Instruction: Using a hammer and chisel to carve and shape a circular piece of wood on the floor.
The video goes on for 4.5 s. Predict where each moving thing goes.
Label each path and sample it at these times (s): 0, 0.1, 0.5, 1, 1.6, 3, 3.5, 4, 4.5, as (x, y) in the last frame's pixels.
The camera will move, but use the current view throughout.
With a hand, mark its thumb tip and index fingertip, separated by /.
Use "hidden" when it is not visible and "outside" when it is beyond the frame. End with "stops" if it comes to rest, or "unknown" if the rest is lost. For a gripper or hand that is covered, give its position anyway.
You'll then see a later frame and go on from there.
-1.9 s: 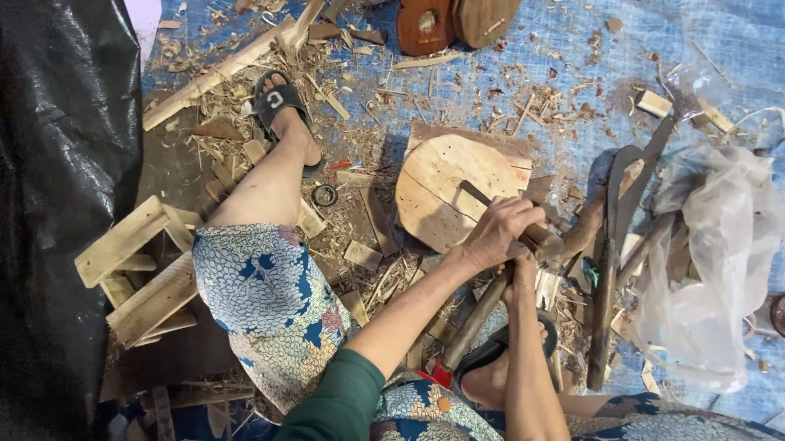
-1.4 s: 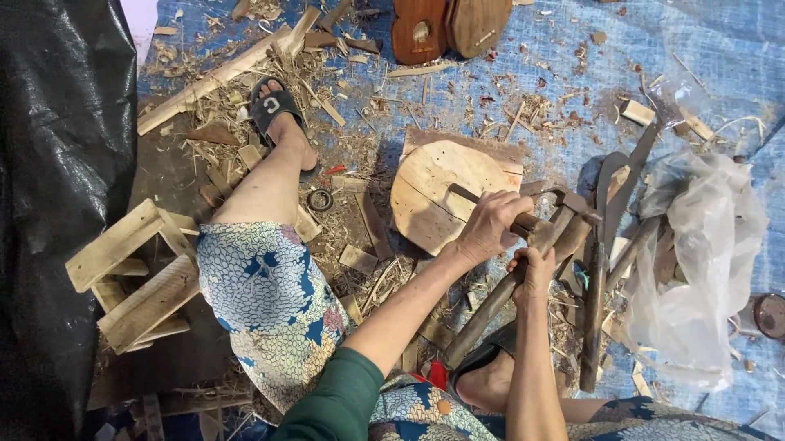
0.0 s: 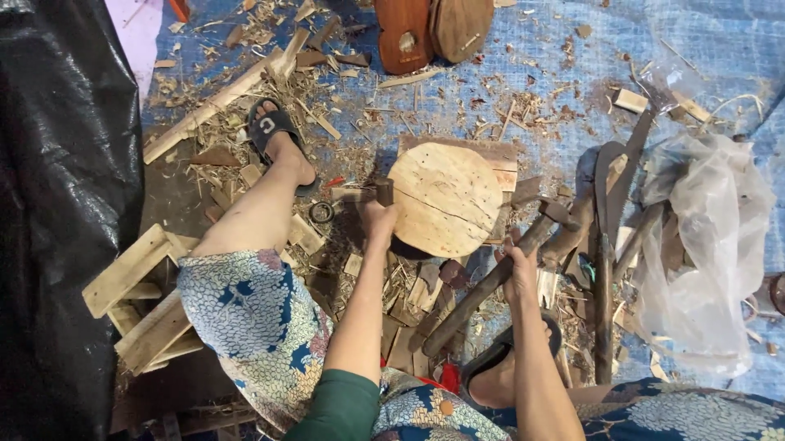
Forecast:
wooden-handled chisel: (385, 214) (388, 216) (393, 209) (497, 216) (487, 208) (457, 175) (456, 177) (460, 176) (478, 181)
long-handled claw hammer: (497, 277) (494, 276) (495, 283) (541, 276) (535, 277) (540, 269) (565, 246) (562, 251) (561, 265)
left hand: (401, 208)/(394, 207) (404, 210)/(398, 209) (406, 203)/(400, 199) (529, 219)/(523, 217) (519, 216)/(512, 206) (495, 164)/(484, 162) (496, 165)/(480, 162) (494, 162)/(480, 160) (510, 180)/(497, 178)
right hand: (503, 248)/(528, 228) (498, 247)/(522, 228) (501, 252)/(518, 238) (581, 223)/(577, 225) (565, 234)/(580, 231) (537, 209)/(528, 208) (513, 169)/(521, 198) (518, 180)/(509, 154) (551, 189)/(551, 195)

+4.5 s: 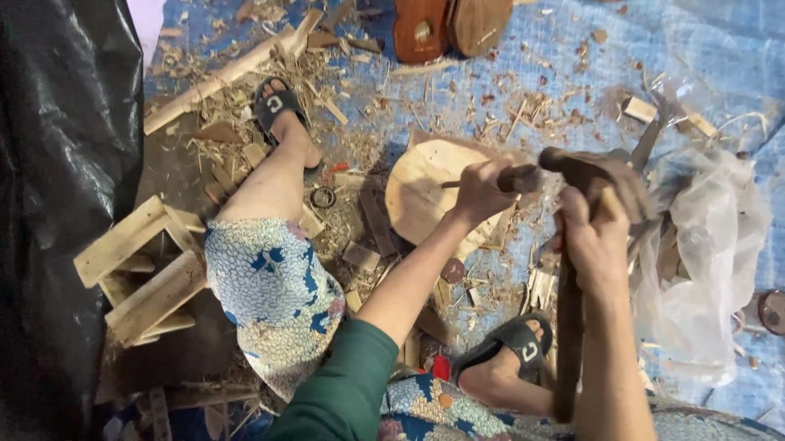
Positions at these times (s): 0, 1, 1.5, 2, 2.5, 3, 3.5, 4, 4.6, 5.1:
wooden-handled chisel: (493, 181) (503, 223) (500, 222) (488, 187) (477, 176) (476, 180) (477, 177) (502, 232) (429, 170) (425, 184)
long-handled claw hammer: (574, 269) (505, 268) (504, 269) (535, 268) (575, 246) (575, 251) (544, 248) (485, 274) (488, 273) (491, 271)
left hand: (525, 182)/(513, 179) (540, 233)/(530, 227) (536, 237)/(527, 225) (523, 188)/(515, 183) (507, 169)/(501, 165) (514, 175)/(497, 173) (506, 169)/(500, 166) (527, 243)/(529, 232) (455, 152)/(451, 165) (451, 159)/(447, 171)
right hand: (569, 194)/(567, 199) (528, 212)/(525, 216) (516, 217)/(523, 214) (575, 200)/(561, 206) (577, 182)/(565, 219) (536, 180)/(536, 170) (546, 181)/(550, 198) (492, 213)/(501, 211) (477, 210)/(501, 193) (475, 211)/(498, 194)

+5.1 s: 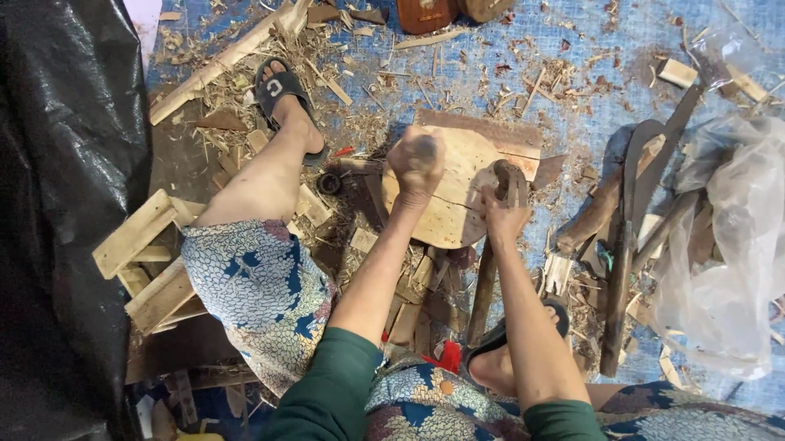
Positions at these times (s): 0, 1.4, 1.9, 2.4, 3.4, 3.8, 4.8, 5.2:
wooden-handled chisel: (420, 162) (434, 119) (437, 119) (468, 139) (470, 142) (474, 145) (481, 72) (446, 70)
long-handled claw hammer: (492, 251) (489, 251) (488, 252) (504, 256) (597, 203) (603, 202) (510, 244) (502, 240)
left hand: (447, 135)/(443, 148) (463, 97)/(454, 89) (470, 97)/(455, 89) (501, 128)/(482, 106) (497, 137)/(489, 124) (497, 142)/(491, 120) (504, 59)/(492, 42) (459, 48)/(454, 49)
right hand: (477, 189)/(502, 170) (481, 188)/(515, 175) (482, 191)/(511, 174) (505, 162)/(517, 166) (545, 110)/(546, 112) (535, 113)/(534, 99) (483, 178)/(503, 147) (478, 180)/(500, 149)

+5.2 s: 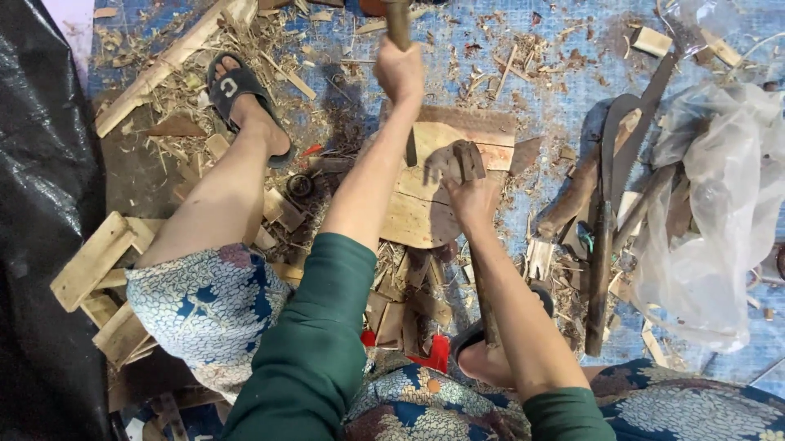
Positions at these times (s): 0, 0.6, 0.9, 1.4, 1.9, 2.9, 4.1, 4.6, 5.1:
wooden-handled chisel: (402, 67) (336, 147) (360, 225) (380, 217) (382, 231) (494, 233) (483, 221) (488, 221) (477, 190)
long-handled claw hammer: (476, 239) (481, 245) (503, 241) (483, 271) (497, 250) (512, 274) (507, 283) (506, 281) (512, 283)
round pale wooden disc: (423, 184) (423, 184) (421, 179) (448, 179) (456, 185) (441, 207) stops
left hand: (412, 43)/(408, 44) (349, 116)/(343, 121) (354, 184)/(351, 190) (387, 183)/(381, 185) (396, 203)/(388, 208) (528, 251)/(530, 230) (515, 239)/(508, 230) (517, 236)/(515, 228) (508, 190)/(509, 182)
right hand: (446, 179)/(465, 146) (448, 175)/(461, 170) (487, 166)/(507, 155) (528, 205)/(531, 207) (532, 188)/(540, 188) (576, 217)/(582, 227) (567, 215)/(571, 233) (570, 210)/(571, 226) (586, 211)/(564, 225)

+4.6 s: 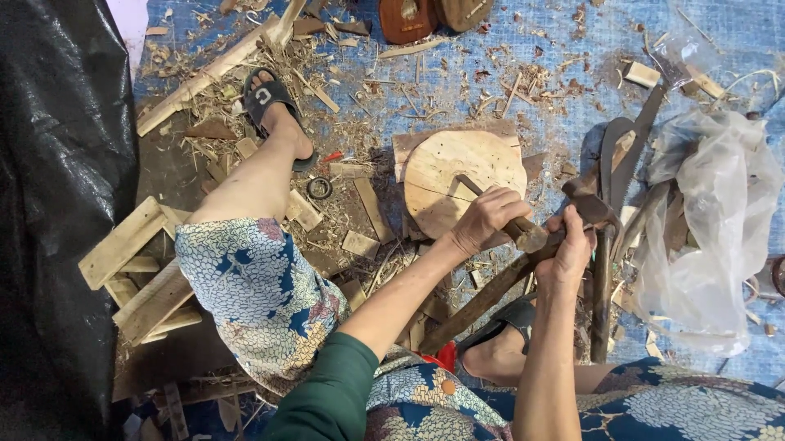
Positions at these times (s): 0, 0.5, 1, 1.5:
wooden-handled chisel: (500, 211) (491, 182) (473, 149) (482, 139)
long-handled claw hammer: (515, 272) (524, 267) (572, 228) (574, 219)
left hand: (528, 225)/(527, 217) (520, 182)/(521, 174) (506, 147)/(503, 139) (510, 141)/(500, 140)
right hand: (576, 204)/(576, 220) (593, 197)/(572, 212) (529, 158)/(543, 146) (563, 146)/(563, 147)

